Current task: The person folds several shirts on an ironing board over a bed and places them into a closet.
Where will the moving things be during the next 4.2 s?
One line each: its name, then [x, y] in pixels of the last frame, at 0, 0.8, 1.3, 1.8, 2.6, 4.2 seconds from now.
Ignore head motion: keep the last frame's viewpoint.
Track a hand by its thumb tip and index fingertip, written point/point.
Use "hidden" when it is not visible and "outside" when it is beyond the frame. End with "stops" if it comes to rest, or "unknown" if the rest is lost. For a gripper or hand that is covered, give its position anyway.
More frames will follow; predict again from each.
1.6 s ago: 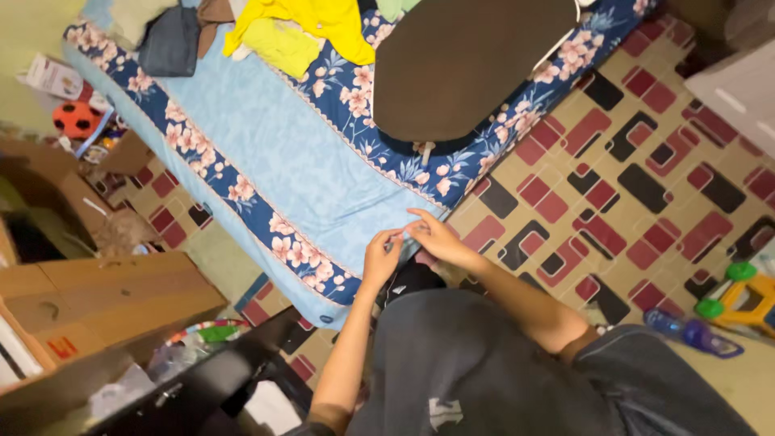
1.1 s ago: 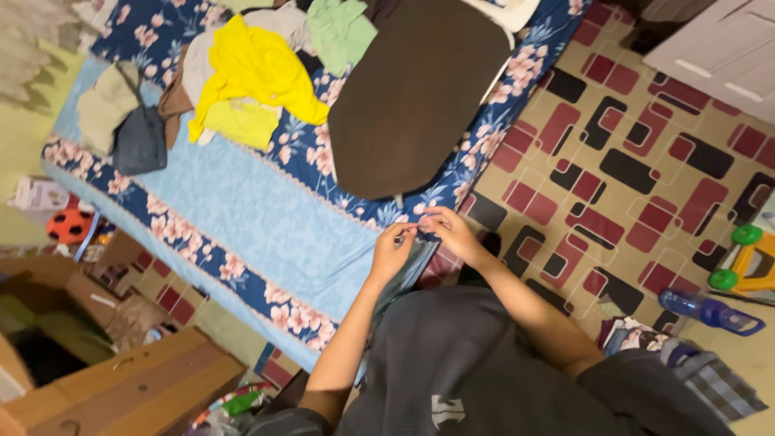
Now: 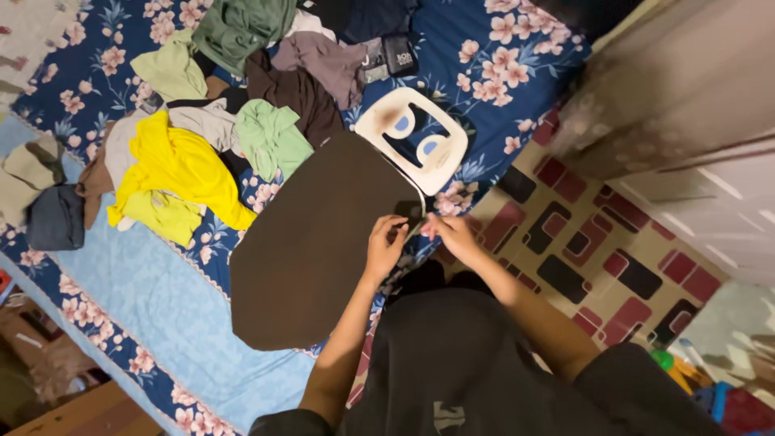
black sports T-shirt with white logo: hidden hidden hidden hidden [431, 110] [343, 247]
left hand: [405, 225]/[404, 218] [408, 106]/[406, 97] [432, 45]/[427, 35] [423, 44]/[420, 35] [437, 124]/[433, 115] [257, 290]/[244, 297]
right hand: [433, 216]/[429, 233] [441, 99]/[438, 107] unknown

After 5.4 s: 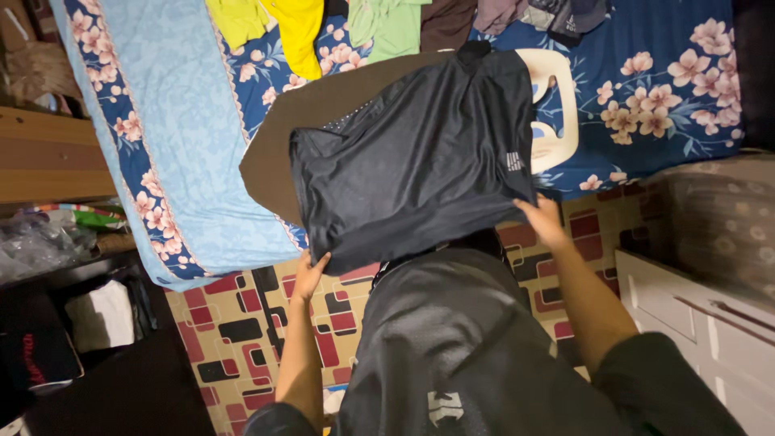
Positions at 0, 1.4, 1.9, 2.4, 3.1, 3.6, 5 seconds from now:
black sports T-shirt with white logo: [418, 163] [406, 185] [395, 159] [373, 108] [387, 163] [389, 167] [381, 124]
left hand: [332, 252]/[330, 249] [292, 283]/[288, 278] unknown
right hand: [515, 201]/[517, 196] [536, 231]/[538, 228] unknown

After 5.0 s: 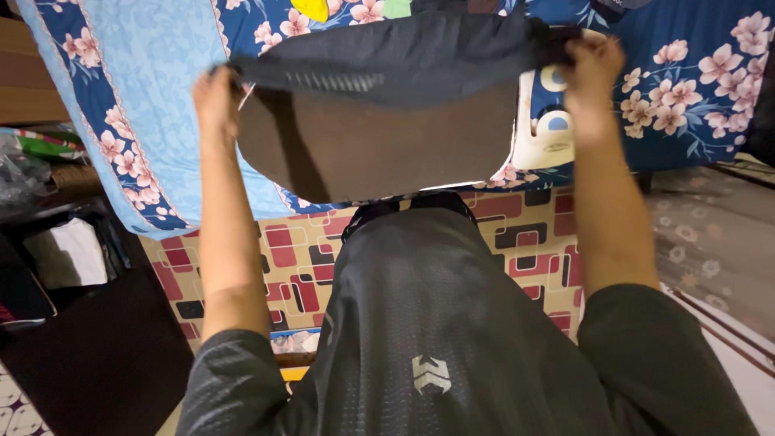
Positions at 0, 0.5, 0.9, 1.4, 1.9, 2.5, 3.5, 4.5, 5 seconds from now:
black sports T-shirt with white logo: [400, 61] [411, 80] [399, 108] [386, 104] [387, 94] [385, 92] [381, 121] [408, 125] [403, 121]
left hand: [229, 70]/[232, 67] [216, 148]/[203, 144] [283, 189]/[270, 190] [304, 148]/[299, 136] [300, 123]/[292, 102] [346, 43]/[338, 18] [258, 102]/[267, 86] [448, 153]/[440, 157] [458, 155]/[453, 154]
right hand: [573, 46]/[587, 38] [625, 114]/[648, 104] [533, 158]/[547, 154] [445, 101]/[461, 100] [441, 100]/[453, 85] [398, 35]/outside [505, 67]/[502, 47] [504, 128]/[524, 111] [515, 116]/[530, 119]

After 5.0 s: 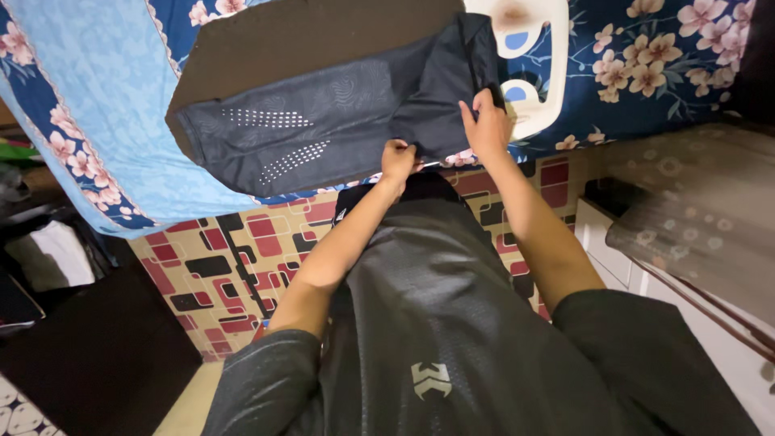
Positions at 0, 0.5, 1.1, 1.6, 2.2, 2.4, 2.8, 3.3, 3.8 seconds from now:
black sports T-shirt with white logo: [351, 117] [340, 120] [332, 126] [325, 124] [332, 115] [359, 112] [379, 108] [387, 98] [383, 100]
left hand: [414, 146]/[409, 145] [308, 178]/[309, 176] [228, 190]/[239, 188] [218, 193]/[215, 198] [340, 182]/[326, 176] [398, 177]/[390, 165] [447, 164]/[449, 148] [393, 145]/[378, 136] [341, 130]/[322, 132]
right hand: [461, 104]/[477, 106] [457, 135]/[473, 120] [235, 132]/[224, 109] [218, 113]/[212, 104] [340, 55]/[338, 59] [390, 45]/[387, 53] [445, 29]/[431, 37] [451, 64]/[472, 24] [409, 120]/[408, 89]

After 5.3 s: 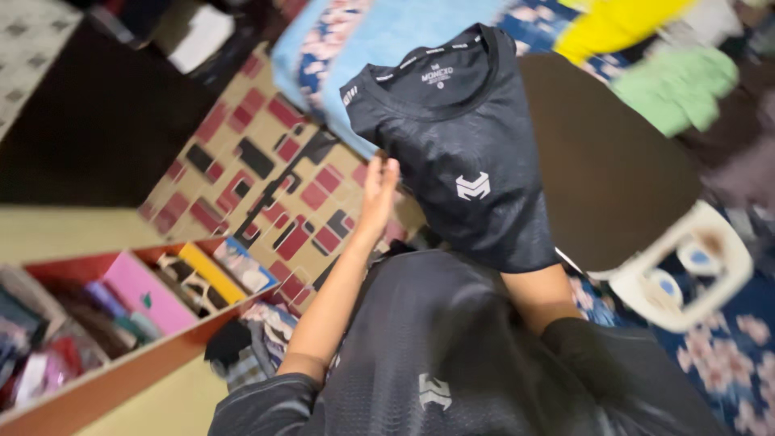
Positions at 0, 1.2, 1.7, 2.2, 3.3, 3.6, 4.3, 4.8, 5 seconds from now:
black sports T-shirt with white logo: [454, 151] [116, 58] outside outside outside outside outside outside outside
left hand: [394, 165]/[386, 149] [87, 96]/[80, 87] outside outside outside outside outside outside outside
right hand: [506, 145]/[468, 140] [155, 48]/[149, 35] outside outside outside outside outside outside outside

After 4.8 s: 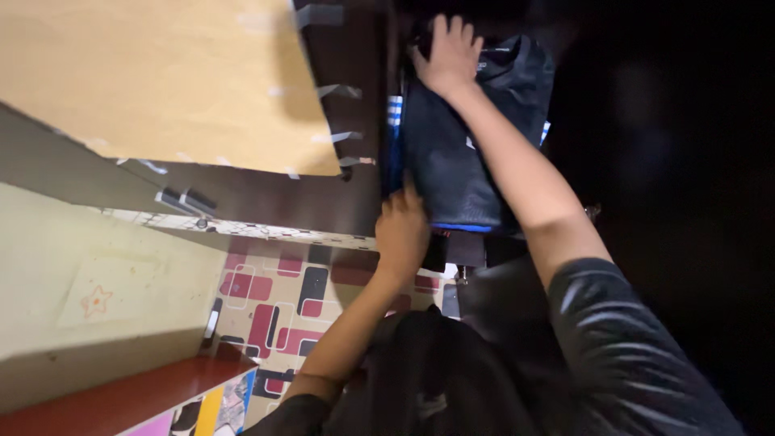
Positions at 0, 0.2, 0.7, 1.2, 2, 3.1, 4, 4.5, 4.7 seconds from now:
black sports T-shirt with white logo: [470, 136] [439, 127] [412, 130] [377, 157] [553, 254] hidden hidden hidden hidden
left hand: [416, 201]/[405, 167] [426, 113]/[413, 84] [410, 84]/[393, 48] [379, 98]/[347, 64] outside outside unknown
right hand: [422, 58]/[440, 28] [435, 52]/[442, 27] [423, 88]/[435, 56] [395, 108]/[406, 82] [721, 383]/[672, 363] outside unknown

